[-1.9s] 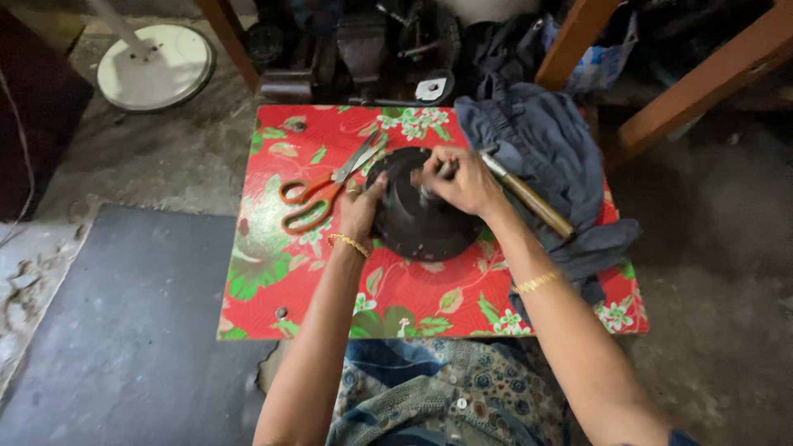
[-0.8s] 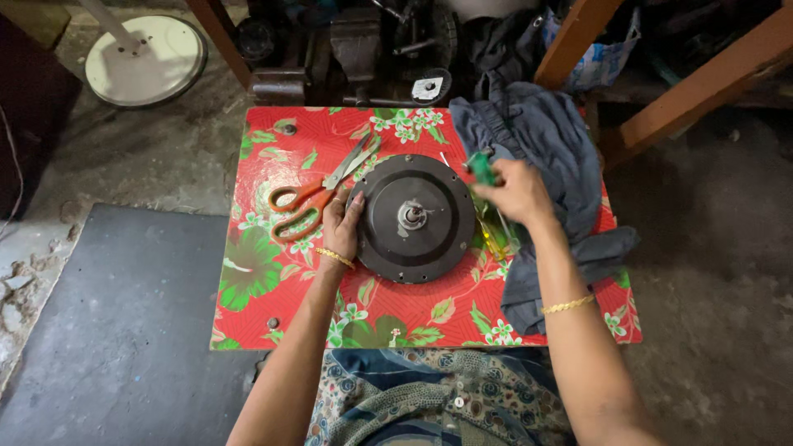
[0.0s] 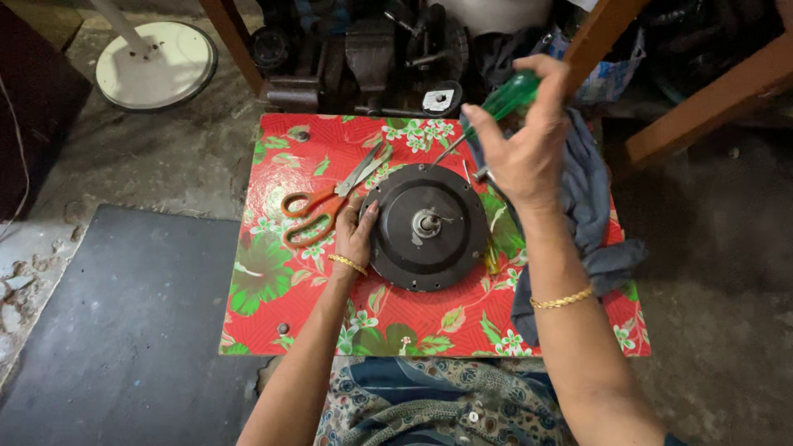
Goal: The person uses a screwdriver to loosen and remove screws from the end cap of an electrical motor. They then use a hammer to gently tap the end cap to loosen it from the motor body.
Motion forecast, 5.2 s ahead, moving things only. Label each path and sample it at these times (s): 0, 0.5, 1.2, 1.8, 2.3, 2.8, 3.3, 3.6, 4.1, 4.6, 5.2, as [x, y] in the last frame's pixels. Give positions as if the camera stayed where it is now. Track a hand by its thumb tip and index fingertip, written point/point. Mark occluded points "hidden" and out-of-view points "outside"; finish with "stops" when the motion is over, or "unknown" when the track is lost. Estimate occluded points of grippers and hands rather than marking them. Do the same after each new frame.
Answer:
green-handled screwdriver: [480, 120] [447, 119] [452, 125] [446, 125] [444, 125] [441, 128] stops
right hand: [474, 108]/[524, 72] [434, 109]/[473, 69] [435, 107]/[468, 80] [425, 105]/[460, 87] [423, 104]/[458, 84] [419, 97]/[453, 89] [424, 89]/[450, 87] [426, 89]/[453, 85] [428, 80]/[449, 93] [434, 60]/[446, 91] [445, 83]/[466, 107]

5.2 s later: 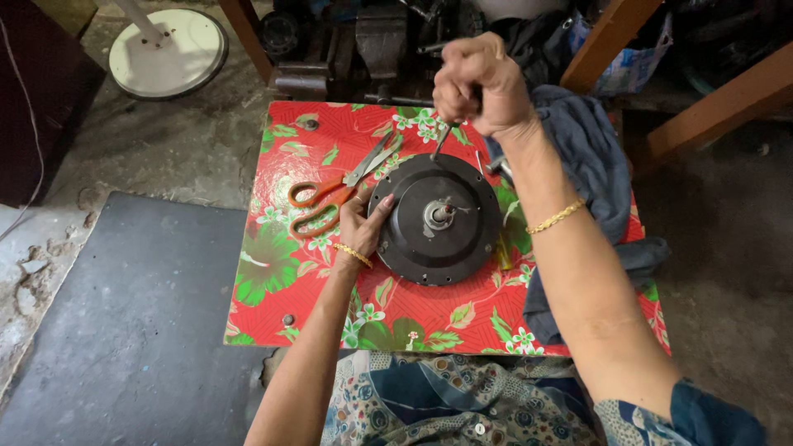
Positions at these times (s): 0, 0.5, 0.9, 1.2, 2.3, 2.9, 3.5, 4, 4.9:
green-handled screwdriver: [452, 118] [448, 119] [455, 120] [458, 116] [458, 118] [469, 109] [457, 111] [446, 118] [445, 115]
right hand: [459, 67]/[480, 93] [464, 33]/[455, 63] [499, 16]/[480, 77] [468, 24]/[468, 85] [480, 17]/[471, 68] [490, 18]/[486, 55] [459, 20]/[458, 58] [470, 16]/[467, 78] [430, 36]/[439, 81]

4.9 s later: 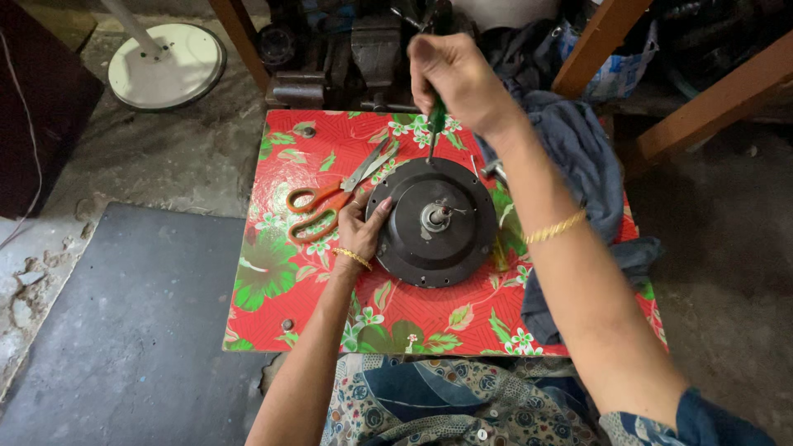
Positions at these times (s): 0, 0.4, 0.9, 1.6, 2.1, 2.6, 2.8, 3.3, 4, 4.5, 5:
green-handled screwdriver: [437, 116] [447, 115] [457, 112] [467, 112] [462, 111] [440, 119] [442, 122] [450, 119] [463, 112] [451, 116] [452, 122]
right hand: [420, 40]/[430, 84] [470, 7]/[457, 52] [466, 19]/[462, 42] [465, 37]/[479, 58] [500, 4]/[503, 72] [415, 37]/[462, 71] [411, 106]/[457, 85] [443, 115]/[455, 88] [496, 3]/[480, 66] [443, 40]/[473, 61] [487, 29]/[470, 87]

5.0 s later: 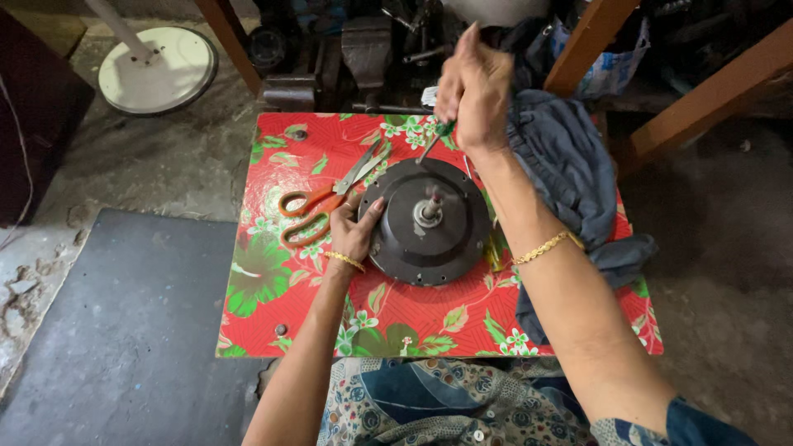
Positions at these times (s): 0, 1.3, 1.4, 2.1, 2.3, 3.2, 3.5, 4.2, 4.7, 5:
green-handled screwdriver: [446, 125] [465, 128] [464, 128] [461, 129] [460, 128] [450, 119] [440, 123] [444, 118] [449, 118] [436, 120]
right hand: [478, 33]/[463, 91] [542, 51]/[498, 98] [541, 49]/[498, 97] [533, 51]/[489, 99] [529, 47]/[488, 97] [455, 37]/[454, 61] [462, 22]/[444, 63] [453, 24]/[451, 50] [477, 13]/[460, 55] [425, 25]/[418, 74]

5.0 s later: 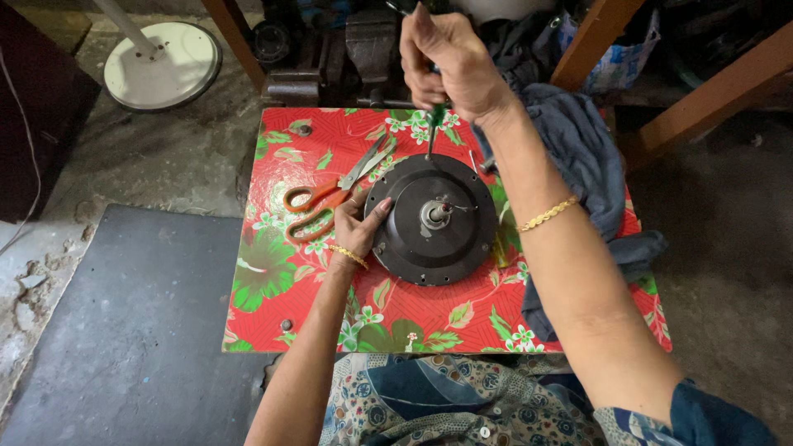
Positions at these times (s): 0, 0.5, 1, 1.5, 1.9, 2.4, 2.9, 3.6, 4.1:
green-handled screwdriver: [437, 114] [443, 115] [456, 109] [458, 117] [459, 116] [458, 122] [446, 111] [465, 111] [453, 120]
right hand: [425, 16]/[418, 67] [471, 1]/[449, 31] [459, 6]/[456, 30] [444, 93]/[480, 76] [458, 111]/[467, 84] [442, 99]/[486, 92] [437, 105]/[445, 77] [501, 12]/[499, 81] [492, 16]/[481, 95]

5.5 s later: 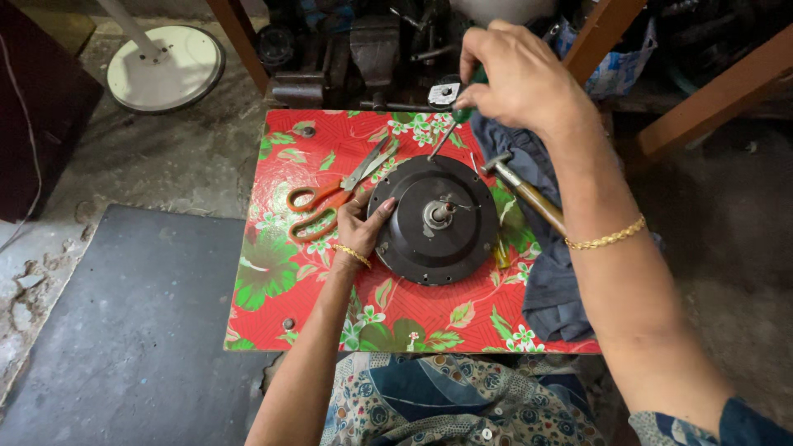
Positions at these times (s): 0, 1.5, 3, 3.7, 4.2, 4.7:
round black electric motor: [435, 221] [432, 217] [434, 218] [431, 216] [435, 215] [432, 204]
green-handled screwdriver: [461, 113] [450, 116] [451, 121] [470, 130] [499, 170] [486, 179]
left hand: [391, 203]/[387, 190] [389, 202]/[386, 189] [392, 203]/[390, 190] [382, 223]/[359, 200] [387, 193]/[366, 185] [385, 192]/[391, 188]
right hand: [449, 95]/[474, 71] [439, 93]/[476, 74] [436, 93]/[456, 69] [491, 118]/[492, 102] [545, 172]/[541, 172] [519, 182]/[515, 181]

